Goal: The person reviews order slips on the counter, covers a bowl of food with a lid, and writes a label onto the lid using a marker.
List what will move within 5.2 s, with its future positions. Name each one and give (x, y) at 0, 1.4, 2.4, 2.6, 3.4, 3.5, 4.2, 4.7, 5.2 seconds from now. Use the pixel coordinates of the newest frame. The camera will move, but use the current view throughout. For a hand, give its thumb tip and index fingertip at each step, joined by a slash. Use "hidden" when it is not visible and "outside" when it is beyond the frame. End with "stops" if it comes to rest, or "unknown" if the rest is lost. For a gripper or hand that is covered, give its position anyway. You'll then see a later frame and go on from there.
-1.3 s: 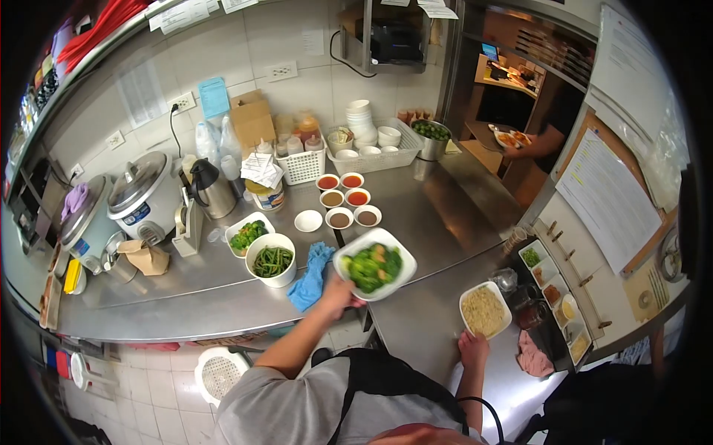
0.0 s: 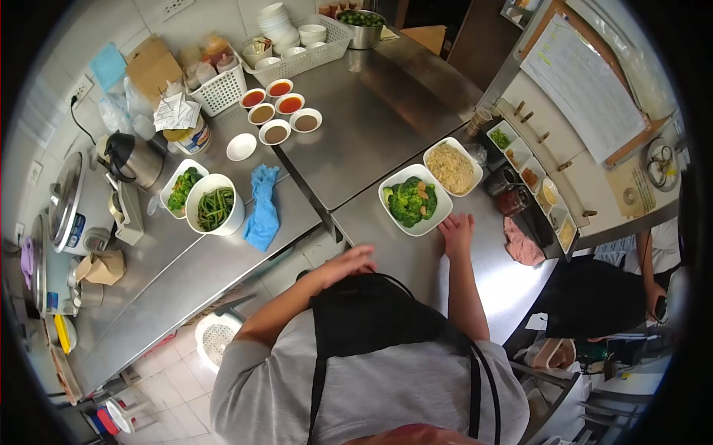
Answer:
round paper bowl of green beans: (215, 206) (192, 236) (191, 237) (191, 237) (160, 240) stops
round clear plastic lid: hidden hidden hidden hidden (200, 262) (171, 264) (142, 255) (154, 243) (161, 226)
round clear plastic lid: hidden hidden hidden hidden (224, 255) (200, 256) (172, 246) (183, 236) (189, 221)
left hand: (365, 257)/(373, 250) (174, 255)/(182, 256) (173, 260)/(183, 260) (172, 260)/(183, 262) (153, 285)/(157, 277) (149, 285)/(152, 271) (134, 256)/(135, 239) (143, 244)/(146, 224) (173, 244)/(176, 241)
right hand: (461, 214)/(465, 213) (338, 303)/(338, 299) (413, 319)/(423, 309) (405, 321)/(413, 313) (212, 252)/(209, 242) (195, 251)/(196, 239) (161, 289)/(156, 276) (173, 280)/(168, 267) (182, 246)/(181, 238)

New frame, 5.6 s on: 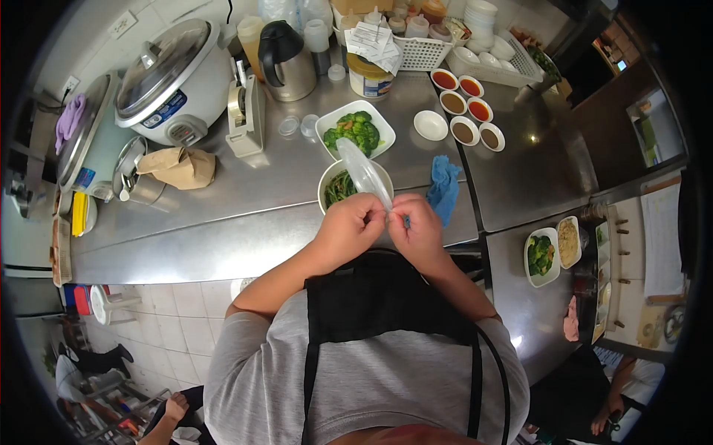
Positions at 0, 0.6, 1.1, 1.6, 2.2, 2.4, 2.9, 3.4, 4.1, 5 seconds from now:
round paper bowl of green beans: (352, 188) (352, 188) (352, 188) (352, 188) (327, 221) (320, 221) (313, 217) (308, 208) (314, 225) (315, 214)
round clear plastic lid: (362, 174) (355, 169) (371, 199) (349, 194) (335, 222) (329, 222) (324, 221) (320, 210) (326, 226) (328, 219)
round clear plastic lid: (367, 172) (441, 179) (426, 192) stops
left hand: (380, 215)/(375, 218) (317, 198)/(321, 201) (331, 214)/(332, 218) (320, 211)/(321, 217) (313, 214)/(315, 194) (306, 212)/(313, 199) (300, 211)/(300, 196) (313, 234)/(287, 198) (304, 233)/(302, 207) (309, 202)/(313, 190)
right hand: (393, 213)/(400, 208) (475, 178)/(477, 177) (395, 184)/(401, 167) (366, 179)/(374, 159) (356, 195)/(359, 189) (347, 190)/(350, 186) (345, 190)/(347, 190) (353, 190)/(353, 186) (343, 196)/(345, 195) (338, 186)/(340, 186)

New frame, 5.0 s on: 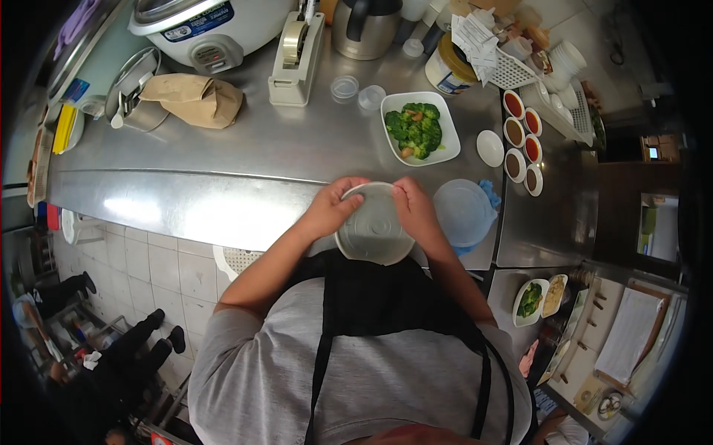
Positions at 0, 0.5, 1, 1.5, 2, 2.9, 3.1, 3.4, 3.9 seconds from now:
left hand: (360, 197)/(366, 183) (357, 204)/(363, 186) (358, 201)/(367, 182) (364, 204)/(377, 185) (363, 205)/(379, 186) (363, 218)/(380, 188) (367, 215)/(383, 191) (373, 195)/(384, 188) (382, 198)/(391, 195)
right hand: (396, 189)/(396, 188) (399, 192)/(401, 187) (394, 187)/(394, 184) (397, 190)/(399, 186) (398, 190)/(399, 190) (379, 183)/(378, 183) (382, 181)/(383, 184) (385, 178)/(385, 183) (389, 181)/(388, 185)

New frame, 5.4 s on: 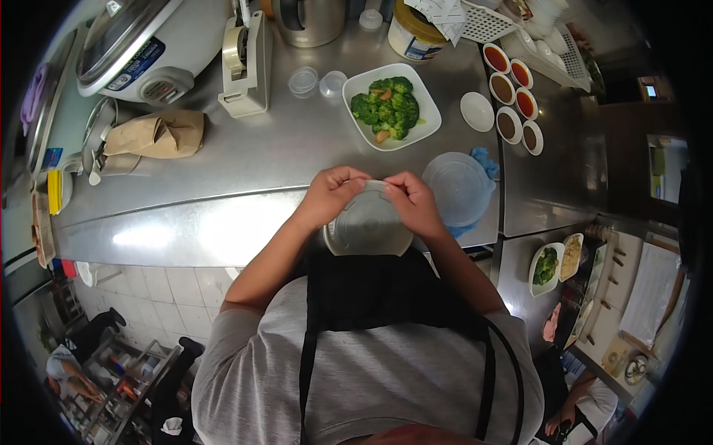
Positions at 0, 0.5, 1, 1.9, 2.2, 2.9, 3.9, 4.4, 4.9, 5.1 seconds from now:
left hand: (361, 181)/(368, 183) (360, 182)/(366, 183) (357, 196)/(358, 181) (356, 211)/(361, 193) (348, 197)/(357, 184) (355, 192)/(362, 187) (367, 192)/(380, 183) (368, 195)/(381, 189) (369, 187)/(374, 185) (364, 187)/(369, 186)
right hand: (386, 190)/(387, 186) (384, 188)/(387, 186) (384, 190)/(388, 185) (387, 196)/(389, 189) (386, 194)/(388, 187) (403, 195)/(396, 188) (394, 197)/(394, 189) (395, 197)/(396, 191) (393, 199)/(395, 195) (388, 197)/(395, 192)

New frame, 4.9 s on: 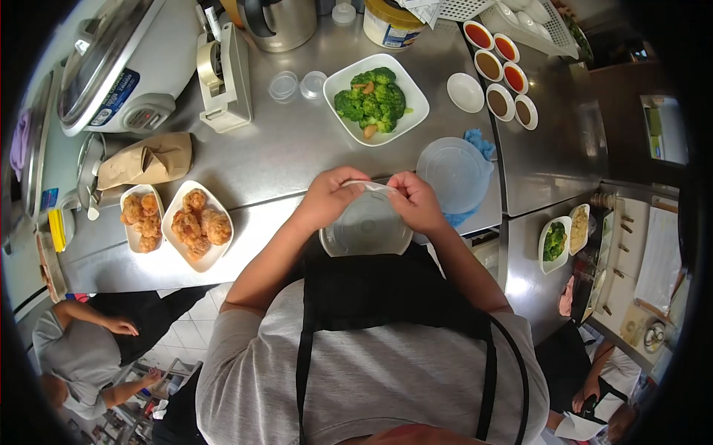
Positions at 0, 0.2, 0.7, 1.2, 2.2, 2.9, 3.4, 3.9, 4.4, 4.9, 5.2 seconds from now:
left hand: (361, 185)/(367, 183) (357, 187)/(362, 185) (360, 185)/(364, 169) (355, 183)/(354, 171) (352, 193)/(360, 185) (344, 200)/(354, 184) (338, 198)/(350, 190) (335, 189)/(342, 170) (335, 188)/(344, 174) (363, 188)/(360, 184) (361, 184)/(360, 180)
right hand: (388, 195)/(390, 190) (382, 193)/(389, 187) (378, 183)/(386, 178) (376, 180)/(382, 179) (375, 194)/(382, 191) (374, 187)/(380, 190) (374, 186)/(380, 190) (372, 180)/(375, 172) (376, 185)/(381, 180) (375, 198)/(384, 191) (375, 193)/(383, 185)

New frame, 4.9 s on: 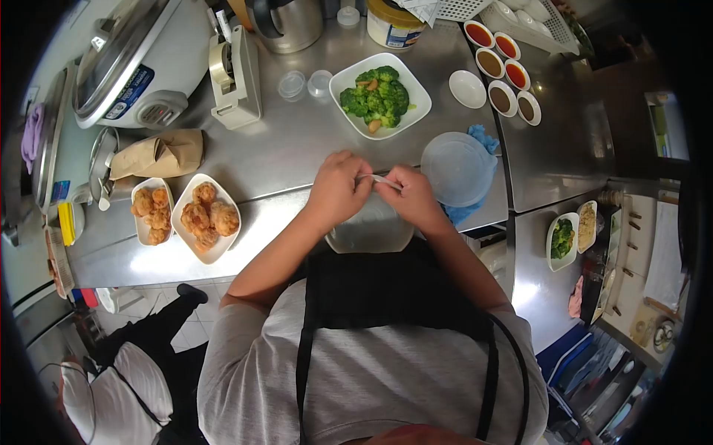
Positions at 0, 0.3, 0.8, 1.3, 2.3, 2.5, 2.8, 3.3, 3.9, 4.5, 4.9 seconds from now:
round paper bowl of green beans: (370, 220) (368, 218) (367, 217) (367, 216) (367, 214) (368, 214) (369, 212) (366, 209) (352, 200) (354, 189) (354, 189)
round clear plastic lid: (370, 218) (368, 216) (368, 216) (367, 214) (367, 212) (368, 212) (369, 210) (366, 207) (353, 198) (355, 185) (355, 185)
smaller white dish of fried pieces: (153, 211) (153, 211) (153, 211) (153, 211) (153, 211) (153, 211) (153, 211) (153, 211) (153, 211) (151, 213) (149, 229)
left hand: (366, 177)/(364, 174) (365, 174)/(364, 171) (366, 176)/(372, 167) (368, 181)/(378, 171) (365, 185)/(378, 174) (364, 185)/(376, 174) (365, 180)/(371, 161) (363, 172)/(368, 160) (271, 188)/(252, 165) (167, 228)/(175, 213) (163, 256)/(160, 242)
right hand: (379, 189)/(388, 183) (379, 184)/(387, 176) (382, 183)/(389, 178) (382, 185)/(398, 180) (384, 186)/(397, 180) (383, 185)/(392, 179) (383, 181)/(387, 178) (382, 176)/(385, 168) (360, 158)/(360, 151) (231, 211)/(229, 209) (248, 207)/(235, 196)

